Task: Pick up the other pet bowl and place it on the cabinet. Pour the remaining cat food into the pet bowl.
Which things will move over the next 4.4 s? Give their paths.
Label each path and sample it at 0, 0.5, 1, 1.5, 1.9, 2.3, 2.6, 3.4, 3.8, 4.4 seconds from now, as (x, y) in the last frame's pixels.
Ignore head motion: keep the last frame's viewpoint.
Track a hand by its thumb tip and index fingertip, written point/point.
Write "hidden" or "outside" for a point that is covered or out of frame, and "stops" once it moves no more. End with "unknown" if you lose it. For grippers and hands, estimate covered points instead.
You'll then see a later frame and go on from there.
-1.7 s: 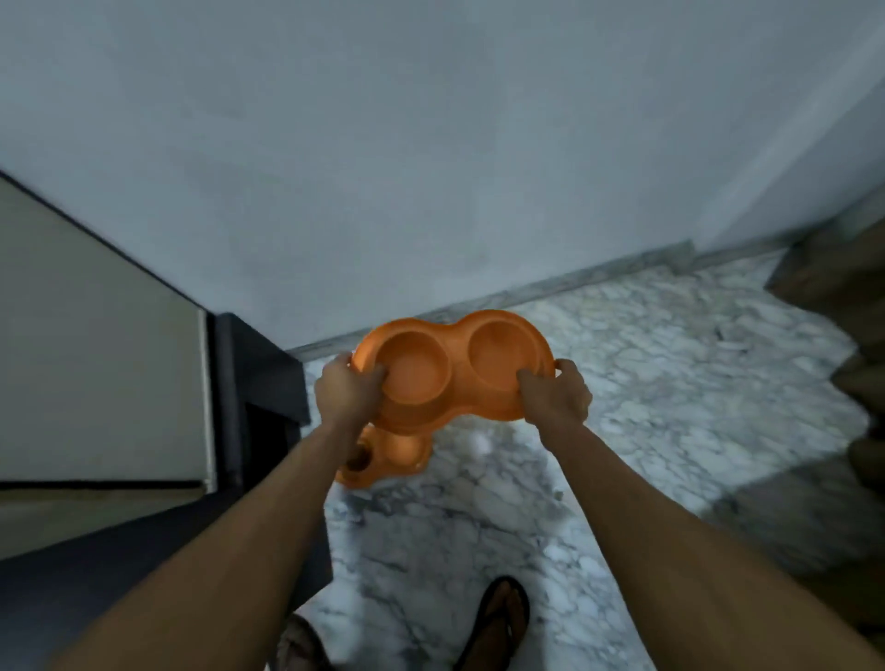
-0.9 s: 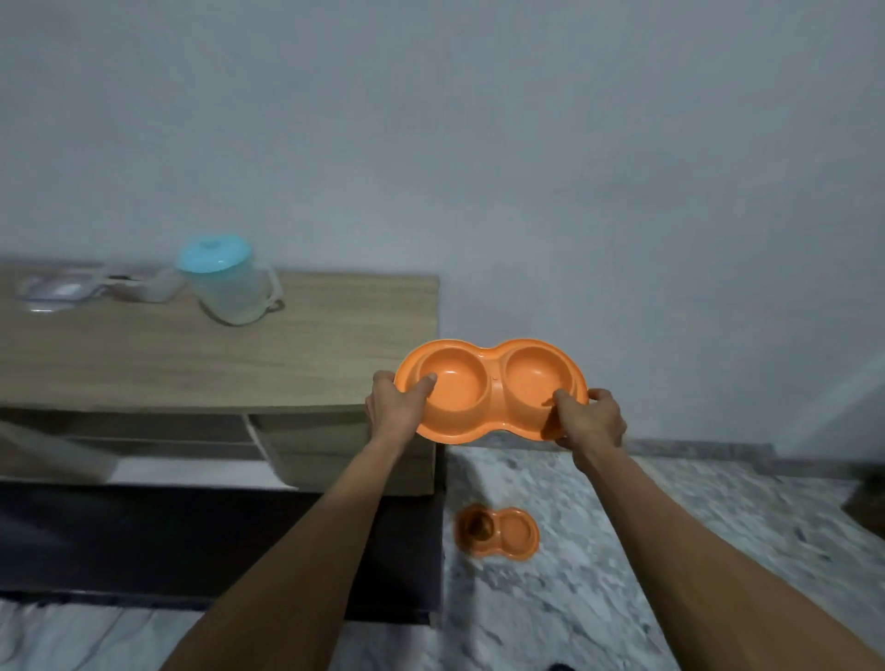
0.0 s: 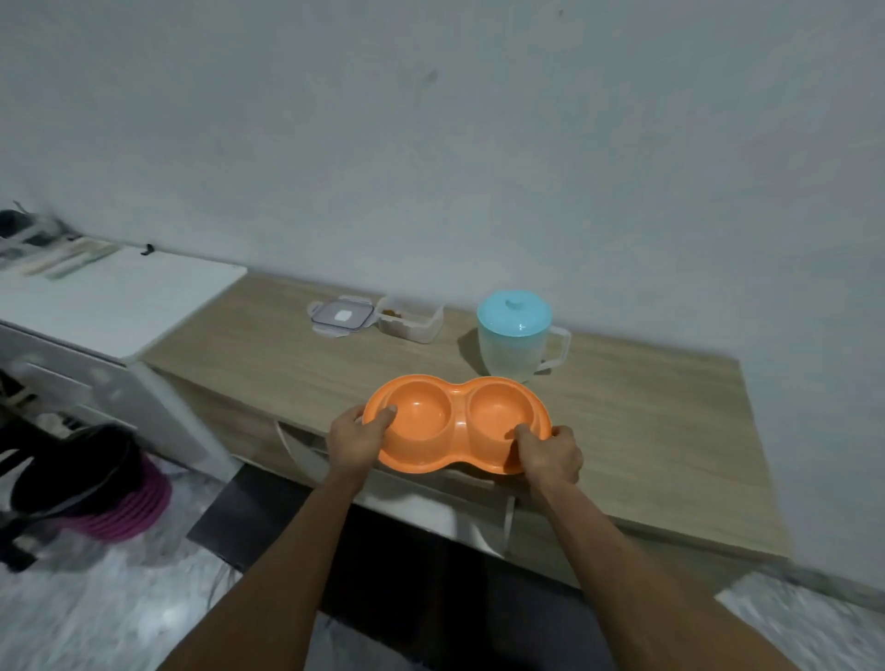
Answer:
orange double pet bowl: (458, 423) (403, 380) (382, 377) (379, 377) (377, 374) (376, 373) (367, 369) (373, 381) stops
clear plastic food box: (409, 320) (409, 320) (409, 320) (409, 320) (411, 316) (407, 315) (400, 303) (350, 317) (345, 315) (337, 319)
left hand: (393, 406)/(378, 408) (353, 362)/(346, 379) (338, 352)/(332, 366) (336, 351)/(330, 366) (332, 353)/(335, 367) (333, 352)/(333, 367) (332, 351)/(336, 349) (336, 397)/(335, 362) stops
right hand: (519, 423)/(547, 430) (450, 381)/(482, 392) (426, 385)/(451, 401) (427, 340)/(449, 351) (426, 311)/(443, 331) (422, 317)/(432, 324) (417, 310)/(422, 313) (365, 341)/(370, 332) (357, 342)/(368, 331) (353, 349)/(359, 334)

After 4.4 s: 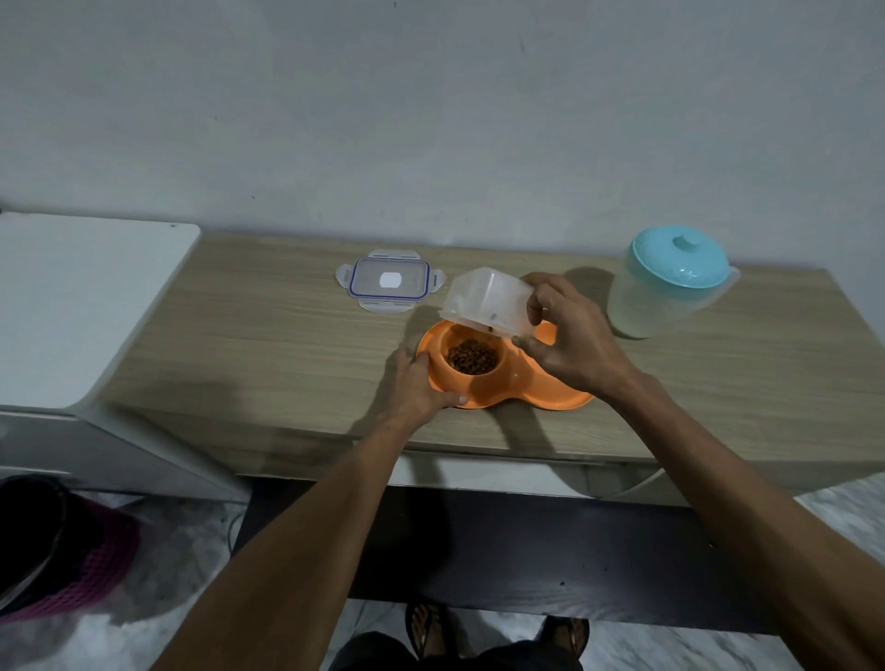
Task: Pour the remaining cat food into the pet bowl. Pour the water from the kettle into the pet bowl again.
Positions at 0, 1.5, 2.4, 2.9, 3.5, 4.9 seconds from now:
clear plastic food box: (489, 303) (487, 276) stops
water pitcher with blue lid: (668, 281) (668, 281) (667, 280) (660, 285) (643, 299) (645, 309)
left hand: (469, 399)/(434, 351) (468, 390)/(418, 343) (568, 383)/(518, 326) stops
right hand: (518, 341)/(538, 321) (559, 276)/(551, 289) (732, 252)/(715, 274) (707, 261)/(723, 271) (688, 259)/(705, 275) (687, 260)/(698, 280)

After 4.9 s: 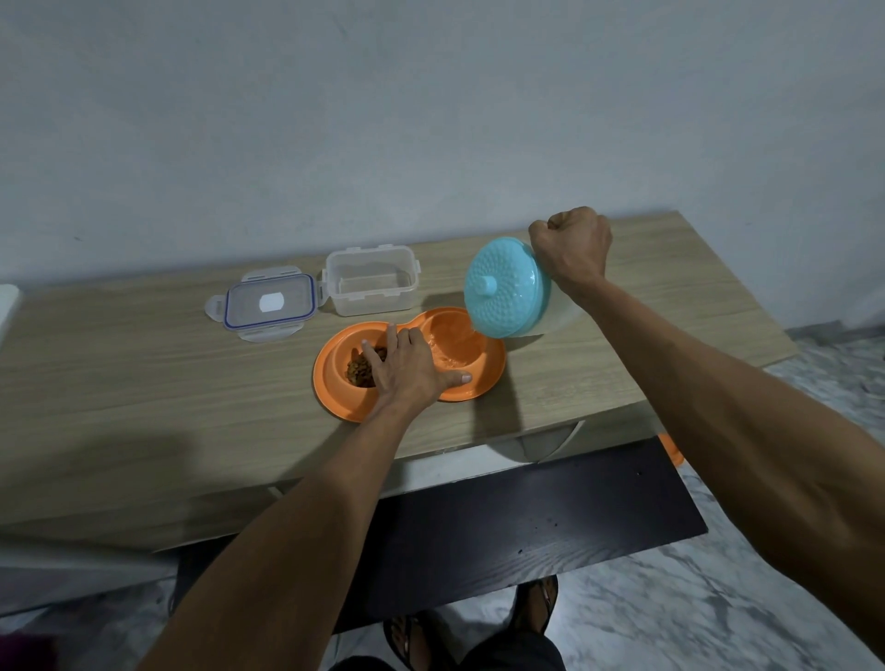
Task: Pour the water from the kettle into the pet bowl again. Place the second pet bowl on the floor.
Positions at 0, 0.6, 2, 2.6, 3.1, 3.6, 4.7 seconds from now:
water pitcher with blue lid: (519, 288) (520, 288) (518, 286) (531, 270) (510, 247) (509, 250) (507, 254)
left hand: (469, 374)/(411, 330) (469, 374)/(413, 330) (468, 374)/(413, 330) (469, 374)/(413, 328) (469, 375)/(412, 327) (469, 376)/(412, 327) (344, 365)/(321, 384)
right hand: (548, 232)/(560, 250) (548, 230)/(561, 249) (547, 229)/(561, 246) (572, 229)/(586, 236) (550, 225)/(565, 228) (546, 233)/(552, 236) (468, 340)/(494, 341)

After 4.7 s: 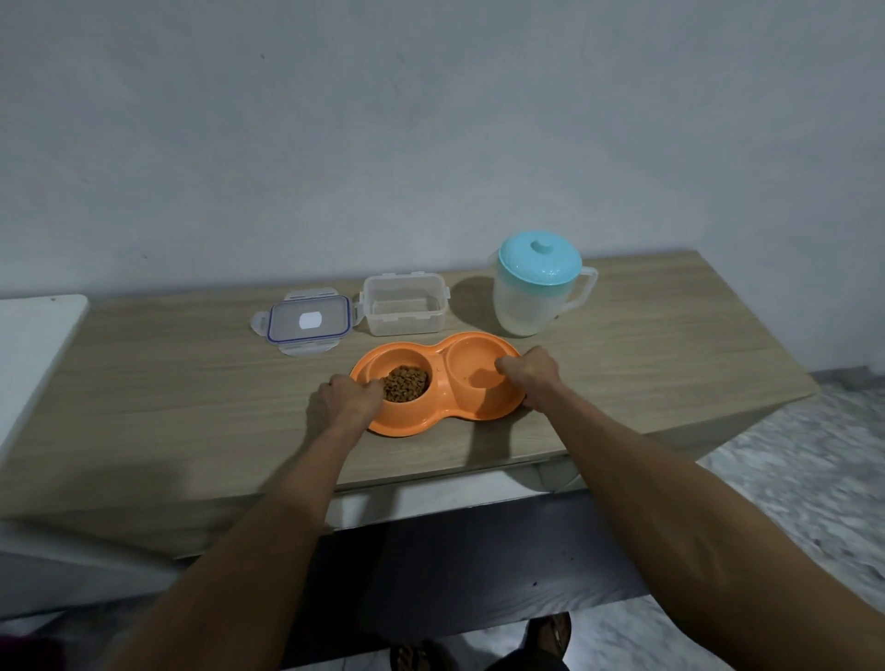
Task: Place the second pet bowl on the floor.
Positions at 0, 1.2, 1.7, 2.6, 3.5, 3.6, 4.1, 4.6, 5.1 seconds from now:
orange double pet bowl: (438, 383) (750, 465) outside outside (793, 452) (779, 460) (756, 479) (755, 481) (828, 456)
left hand: (378, 380)/(353, 398) (659, 433)/(619, 440) outside/(864, 459) outside (768, 452)/(746, 458) (756, 462)/(732, 467) (730, 483)/(721, 485) (731, 483)/(714, 483) (794, 429)/(778, 439)
right hand: (494, 363)/(518, 365) (835, 465)/(845, 474) outside outside (823, 452)/(826, 449) (809, 462)/(811, 458) (782, 481)/(786, 477) (783, 484)/(788, 480) (842, 431)/(841, 428)

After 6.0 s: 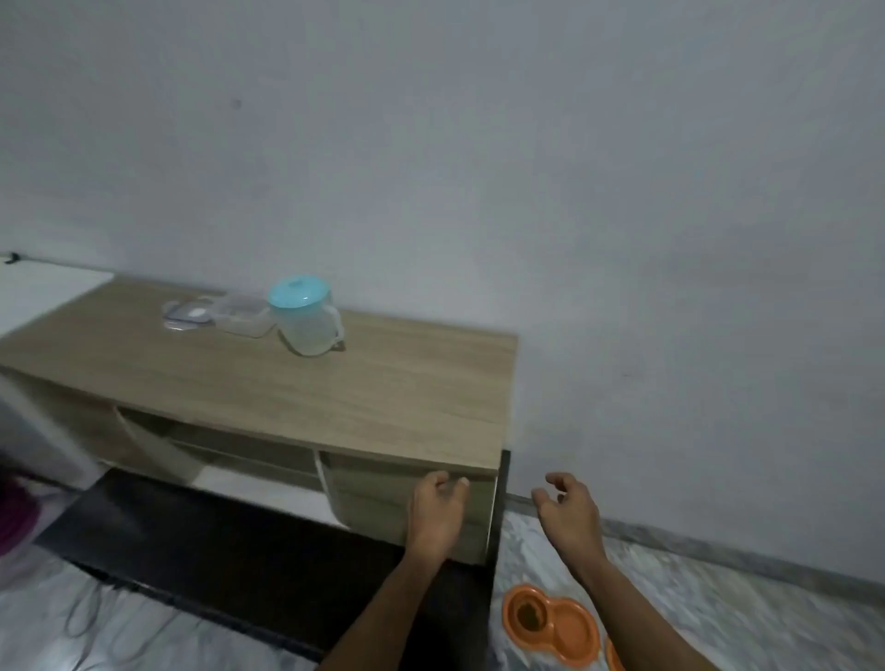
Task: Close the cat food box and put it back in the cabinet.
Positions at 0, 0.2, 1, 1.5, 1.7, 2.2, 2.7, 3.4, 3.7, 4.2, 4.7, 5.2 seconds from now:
clear box lid with blue seal: (189, 313) (189, 313) (189, 313) (189, 313) (188, 309) (199, 312) (185, 253) (252, 304) (252, 311) stops
left hand: (464, 484)/(456, 486) (351, 464)/(343, 464) (103, 365)/(104, 372) (123, 313)/(129, 330) (139, 303)/(141, 313) (155, 288)/(159, 301) (130, 237)/(123, 230) (204, 288)/(211, 284) (205, 295)/(214, 288) stops
right hand: (535, 492)/(547, 477) (426, 466)/(437, 453) (194, 351)/(203, 347) (161, 320)/(175, 319) (170, 314)/(188, 308) (185, 316)/(204, 309) (208, 250)/(192, 259) (260, 298)/(261, 287) (261, 303)/(271, 294) (208, 316)/(250, 285) (222, 328)/(244, 286) (210, 322)/(251, 284)

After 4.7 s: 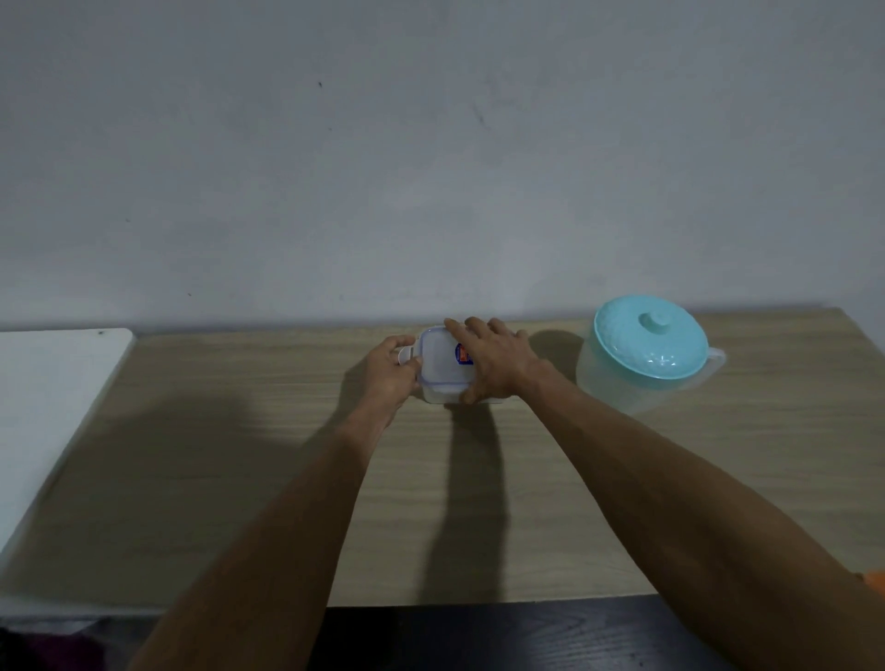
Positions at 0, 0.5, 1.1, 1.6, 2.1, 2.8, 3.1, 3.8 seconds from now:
clear plastic food box: (459, 376) (463, 377) (466, 374) (463, 396) (456, 541) (434, 665) (429, 569) (423, 525)
clear box lid with blue seal: (462, 356) (464, 355) (468, 354) (467, 374) (460, 501) (436, 634) (429, 538) (423, 495)
left hand: (419, 358)/(413, 338) (420, 358)/(411, 341) (417, 360)/(421, 373) (412, 386)/(416, 395) (380, 545)/(395, 560) outside/(381, 664) (387, 587)/(384, 569) (393, 539)/(369, 524)
right hand: (460, 402)/(452, 319) (444, 399)/(469, 314) (477, 362)/(499, 362) (465, 388)/(494, 387) (468, 545)/(500, 532) outside/(472, 658) (439, 572)/(469, 551) (433, 517)/(455, 504)

